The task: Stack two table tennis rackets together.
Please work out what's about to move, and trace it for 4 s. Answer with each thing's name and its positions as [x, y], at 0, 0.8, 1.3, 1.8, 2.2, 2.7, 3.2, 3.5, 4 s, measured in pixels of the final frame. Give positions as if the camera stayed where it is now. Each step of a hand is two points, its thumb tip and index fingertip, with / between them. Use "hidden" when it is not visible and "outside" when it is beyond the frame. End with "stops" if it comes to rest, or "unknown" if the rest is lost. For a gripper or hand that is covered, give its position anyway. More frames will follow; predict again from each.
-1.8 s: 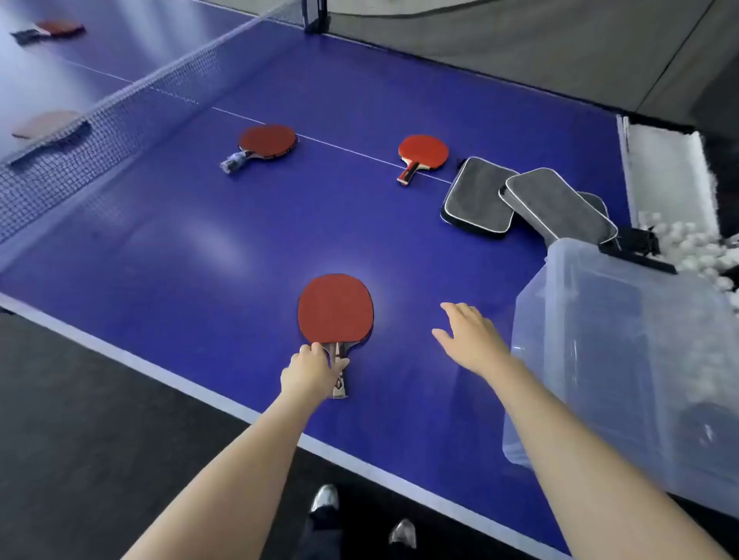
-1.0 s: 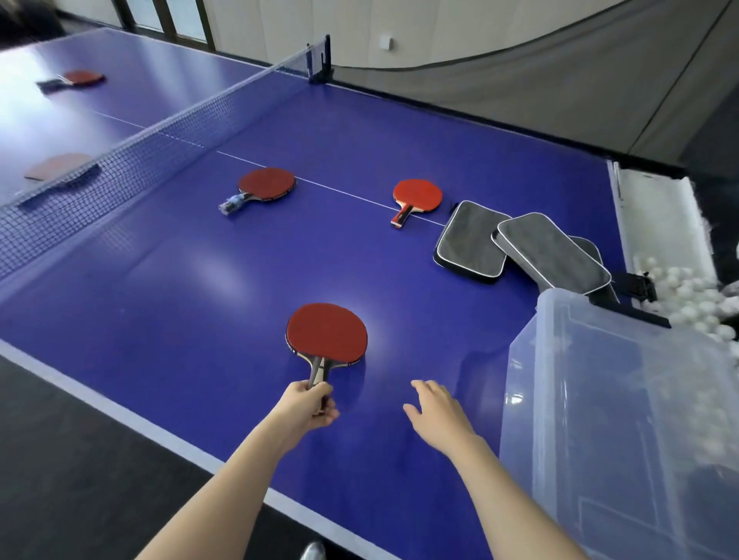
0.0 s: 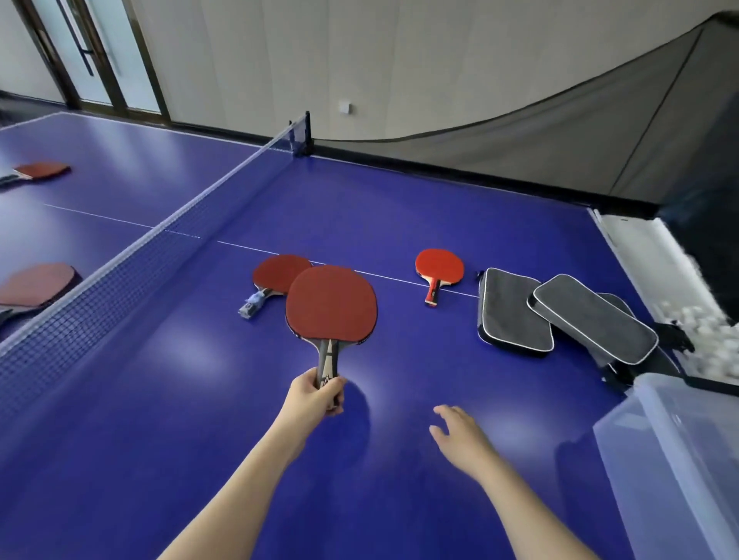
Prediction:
dark red racket with grey-black handle: [331, 314] [350, 266] [364, 257] [364, 262] [361, 259] [360, 257] [356, 289] [378, 312] [404, 320]
bright red racket with red-black handle: [439, 270] [439, 270] [438, 267] [438, 270] [437, 269] [430, 241] [400, 284] [391, 306] [417, 318]
left hand: [342, 380]/[336, 389] [357, 309]/[356, 316] [370, 294]/[370, 302] [371, 298]/[372, 305] [369, 297]/[370, 304] [373, 302]/[368, 312] [374, 327]/[399, 361] [381, 356]/[405, 386] [399, 365]/[419, 399]
right hand: [433, 422]/[435, 405] [432, 319]/[444, 316] [429, 286]/[443, 295] [427, 292]/[438, 296] [431, 288]/[432, 294] [428, 267]/[424, 283] [384, 330]/[380, 339] [383, 364]/[381, 364] [394, 386]/[399, 376]

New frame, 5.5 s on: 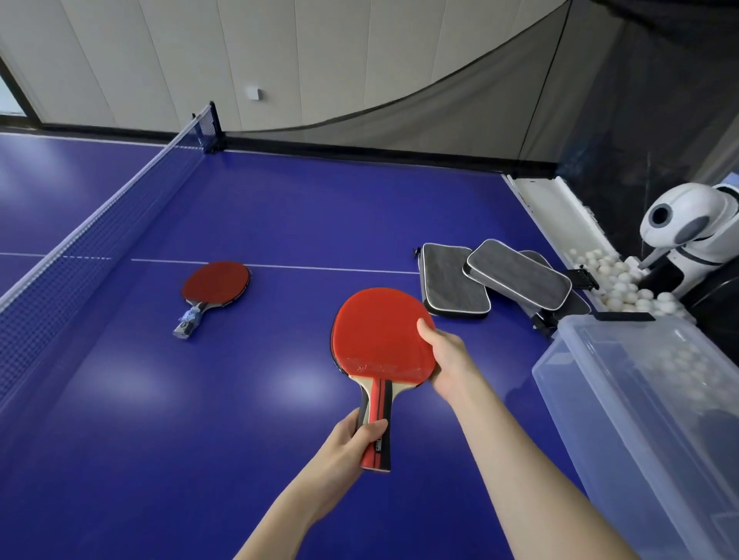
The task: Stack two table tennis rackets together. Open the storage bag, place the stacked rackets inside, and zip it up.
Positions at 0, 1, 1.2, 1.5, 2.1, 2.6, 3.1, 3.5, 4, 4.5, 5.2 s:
dark red racket with grey-black handle: [379, 349] [357, 444] [356, 444] [358, 444] [360, 450] stops
bright red racket with red-black handle: [382, 349] [358, 448] [359, 449] [361, 450] stops
grey zippered racket bag with white piping: [517, 275] [517, 275] [517, 275] [517, 275] [517, 275] [517, 275] [517, 275] [517, 275] [520, 271] [471, 257] [345, 315]
left hand: [390, 421]/[389, 428] [363, 520]/[356, 514] [364, 519]/[357, 508] [367, 519]/[353, 497] [356, 509]/[337, 486] [352, 400]/[332, 384] [451, 310]/[427, 296] [447, 308]/[427, 290] [445, 308]/[427, 291] [420, 282]/[399, 282] [283, 342]/[281, 341]
right hand: [414, 321]/[405, 328] [383, 416]/[383, 419] [383, 418]/[390, 420] [383, 420]/[393, 422] [398, 422]/[409, 419] [466, 365]/[475, 362] [510, 302]/[520, 301] [520, 288]/[517, 296] [527, 280]/[526, 287] [506, 272]/[508, 268] [398, 332]/[393, 321]

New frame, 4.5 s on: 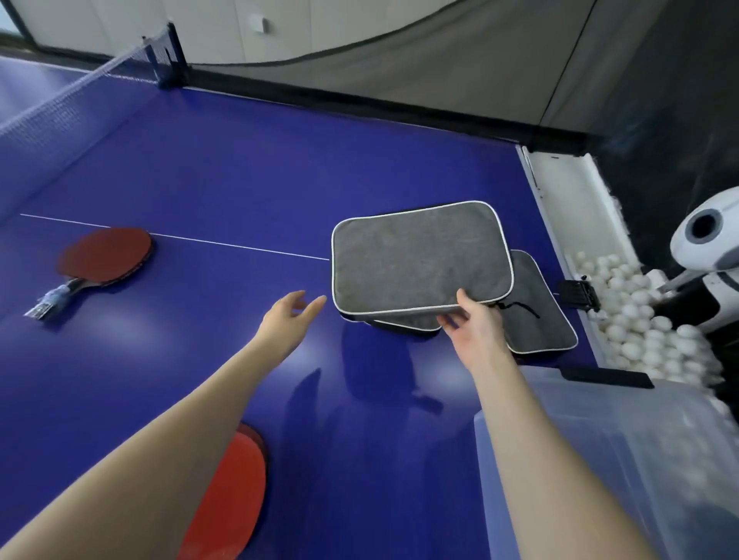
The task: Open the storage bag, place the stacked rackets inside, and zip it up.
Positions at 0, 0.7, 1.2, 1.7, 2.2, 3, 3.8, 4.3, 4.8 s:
grey zippered racket bag with white piping: [421, 260] [171, 344] [25, 403] outside outside outside outside [1, 459] [38, 417]
left hand: [321, 295]/[304, 288] [31, 389]/[44, 381] outside outside outside outside outside outside outside
right hand: [450, 293]/[455, 286] [224, 386]/[223, 368] [159, 405]/[157, 400] [112, 412]/[109, 403] [86, 422]/[76, 409] [125, 380]/[116, 397] [31, 367]/[14, 372] outside [17, 298]/outside

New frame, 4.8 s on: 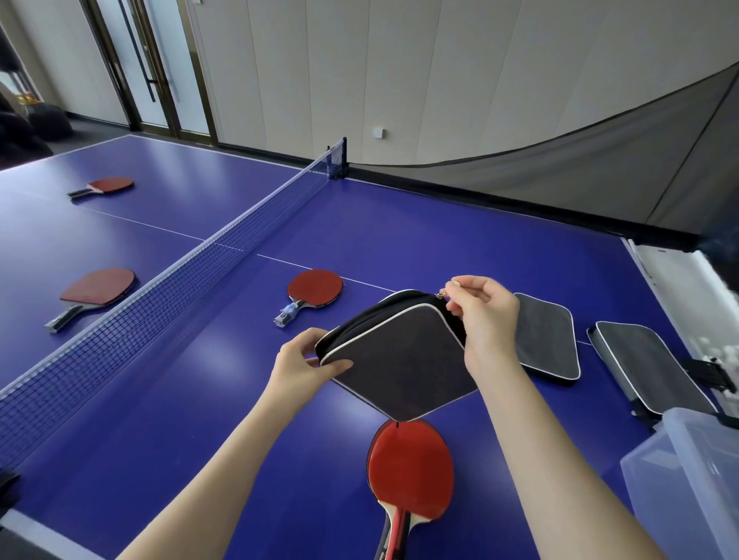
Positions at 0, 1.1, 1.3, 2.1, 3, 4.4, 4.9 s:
grey zippered racket bag with white piping: [401, 357] [374, 352] [381, 350] [348, 369] [356, 362] [243, 441] [238, 443]
left hand: [348, 364]/[342, 342] [370, 335]/[358, 312] [363, 351]/[355, 342] [343, 342]/[335, 341] [388, 362]/[346, 341] [166, 394]/[167, 403] [185, 438]/[205, 398]
right hand: [450, 286]/[454, 283] [403, 277]/[405, 278] [431, 278]/[435, 277] [408, 286]/[418, 272] [386, 351]/[374, 362] [339, 451]/[328, 464] [271, 486]/[301, 438]

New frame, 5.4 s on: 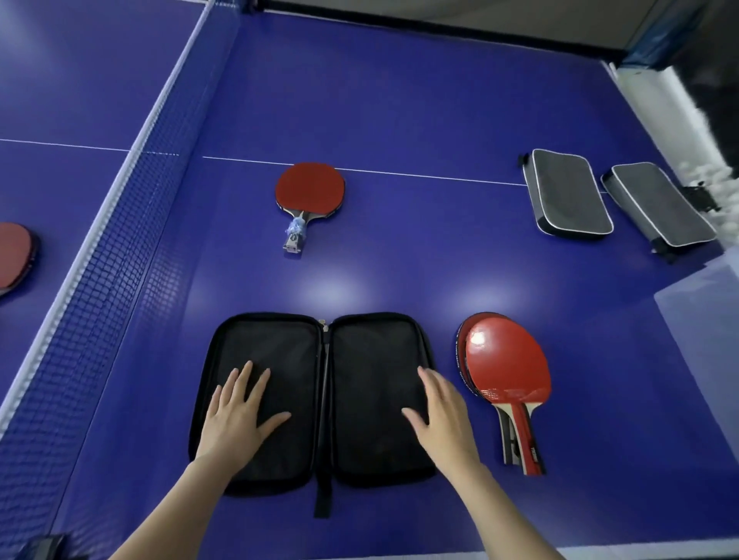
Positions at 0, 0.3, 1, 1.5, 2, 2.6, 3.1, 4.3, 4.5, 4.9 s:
dark red racket with grey-black handle: [498, 366] [498, 366] [498, 366] [429, 352] [388, 373] [385, 375] stops
bright red racket with red-black handle: [509, 372] [509, 372] [507, 369] [440, 354] [395, 374] [389, 373] stops
left hand: [290, 408]/[262, 364] [313, 394]/[291, 357] [323, 412]/[296, 374] [317, 420]/[289, 383] [317, 425]/[294, 389] [315, 426]/[294, 390] [319, 414]/[312, 413] [239, 408]/[208, 397] [232, 408]/[194, 401] [207, 411]/[198, 416]
right hand: [405, 406]/[422, 366] [509, 413]/[551, 423] [497, 418]/[515, 426] [426, 410]/[442, 417] [384, 428]/[407, 430] [381, 416]/[397, 428] [386, 418]/[400, 428] [445, 415]/[448, 414] [439, 423]/[442, 422] [443, 425]/[440, 424]

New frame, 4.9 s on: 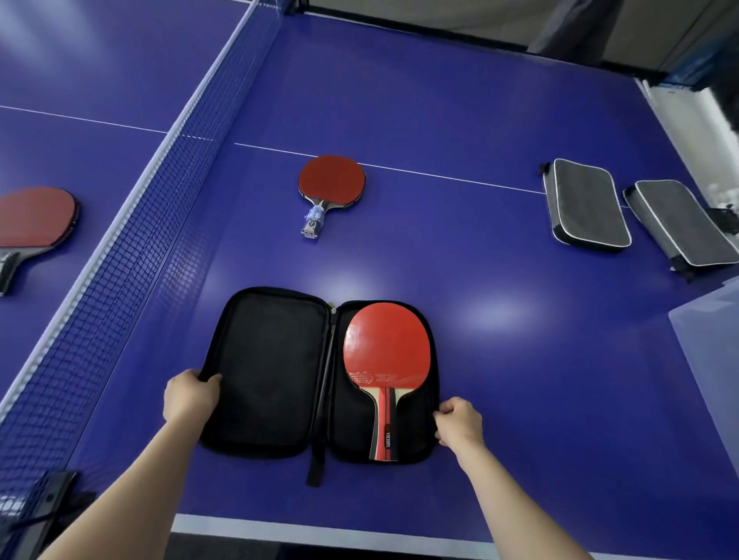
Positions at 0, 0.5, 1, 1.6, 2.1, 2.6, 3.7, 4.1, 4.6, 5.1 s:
grey zippered racket bag with white piping: [322, 376] [344, 381] [389, 370] [390, 381] [392, 380] [385, 381] [412, 344] [415, 339] [423, 314] [427, 288]
left hand: [216, 374]/[208, 380] [298, 378]/[287, 377] [385, 403]/[382, 365] [421, 400]/[413, 342] [420, 394]/[411, 342] [369, 351]/[332, 342] [316, 291]/[320, 285] [313, 272]/[316, 277] [315, 243]/[317, 249] [349, 192]/[353, 201]
right hand: [440, 414]/[436, 413] [416, 360]/[411, 363] [420, 346]/[425, 354] [437, 370]/[439, 374] [421, 314]/[442, 307] [404, 346]/[416, 355] [437, 326]/[445, 297] [440, 321]/[451, 291] [446, 312]/[465, 279] [439, 288]/[462, 260]

